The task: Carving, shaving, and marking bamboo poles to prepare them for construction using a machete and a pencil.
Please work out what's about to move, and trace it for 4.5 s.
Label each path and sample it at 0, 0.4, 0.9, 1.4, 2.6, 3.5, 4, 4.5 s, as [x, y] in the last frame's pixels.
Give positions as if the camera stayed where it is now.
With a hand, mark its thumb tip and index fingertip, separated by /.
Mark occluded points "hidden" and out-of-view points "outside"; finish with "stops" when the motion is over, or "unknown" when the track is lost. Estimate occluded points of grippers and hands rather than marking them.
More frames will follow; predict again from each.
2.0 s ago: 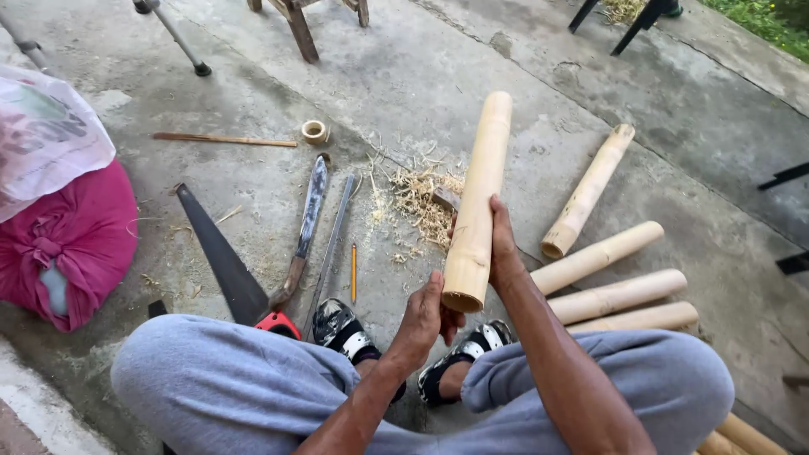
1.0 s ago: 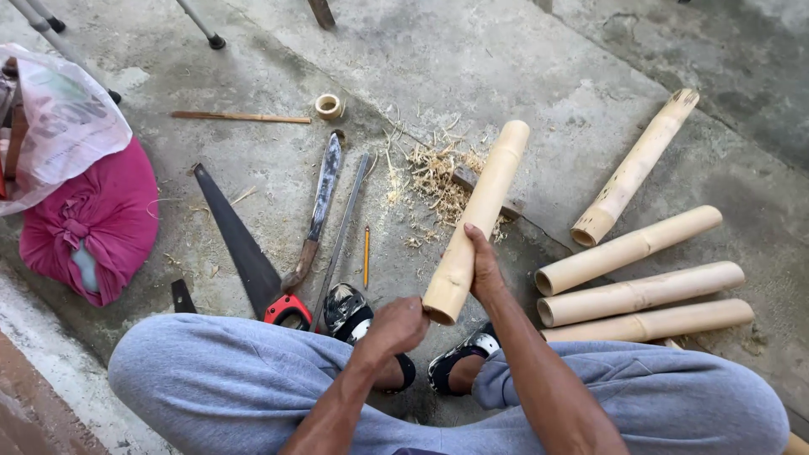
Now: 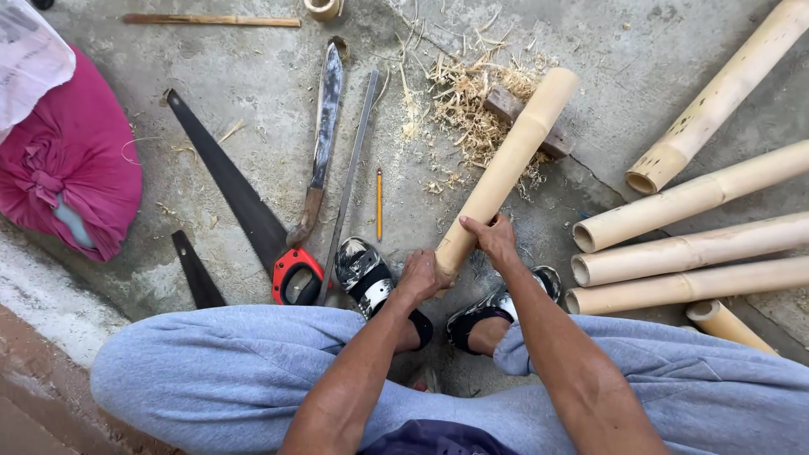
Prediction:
shaved bamboo pole: [503, 177] [504, 186] [489, 186] [492, 184] [504, 189] [501, 170] stops
yellow pencil: [379, 203] [379, 203] [379, 203] [378, 196] [399, 202] [468, 260] [467, 257] [435, 249]
long metal ruler: [350, 185] [350, 185] [350, 185] [350, 185] [427, 110] [511, 176] [512, 174] [503, 192]
left hand: [455, 290]/[434, 260] [447, 275]/[430, 262] [344, 215]/[331, 217] [374, 212]/[369, 212] [406, 214]/[399, 221] [468, 267]/[457, 264] [467, 261]/[454, 259] [451, 239]/[440, 244]
right hand: [463, 223]/[486, 223] [463, 224]/[482, 225] [475, 211]/[501, 216] [475, 221]/[502, 222] [501, 196]/[505, 196] [495, 193]/[506, 183] [494, 196]/[513, 182] [492, 202]/[513, 180]

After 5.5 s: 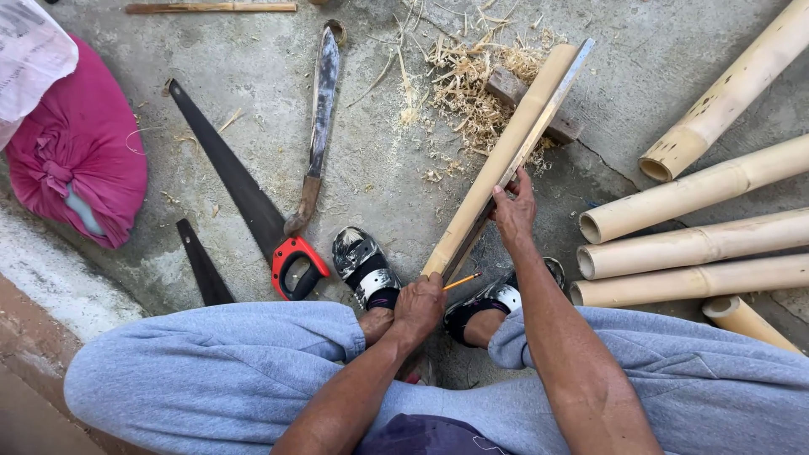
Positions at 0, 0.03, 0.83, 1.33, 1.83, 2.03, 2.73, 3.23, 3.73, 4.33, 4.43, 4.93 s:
yellow pencil: [455, 283] [455, 283] [455, 284] [432, 187] [506, 156] [498, 169] [434, 302] [443, 267] [518, 131] [559, 69] [558, 75] [555, 83]
left hand: [445, 293]/[434, 286] [445, 293]/[434, 286] [445, 293]/[433, 287] [451, 184]/[443, 210] [515, 154]/[517, 150] [507, 172]/[506, 168] [442, 300]/[436, 300] [453, 269]/[447, 268] [524, 138]/[517, 145] [567, 63]/[572, 69] [567, 69]/[570, 74] [560, 80]/[564, 82]
right hand: [497, 191]/[519, 165] [497, 190]/[518, 164] [496, 191]/[516, 166] [496, 190]/[520, 166] [496, 193]/[519, 173] [498, 193]/[522, 174] [500, 199]/[522, 176] [498, 199]/[519, 177] [498, 200]/[519, 181] [494, 204]/[515, 183] stops

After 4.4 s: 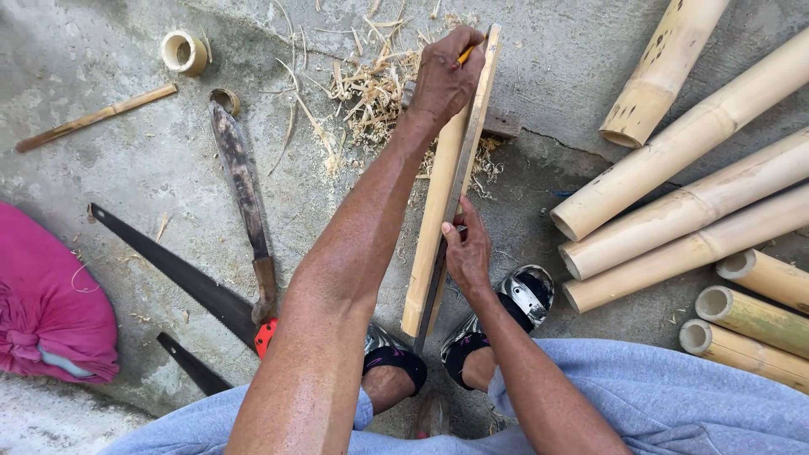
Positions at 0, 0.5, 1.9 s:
yellow pencil: [465, 56] [466, 66] [404, 386]
left hand: [472, 45]/[478, 50] [469, 61]/[476, 61] [407, 389]/[400, 387]

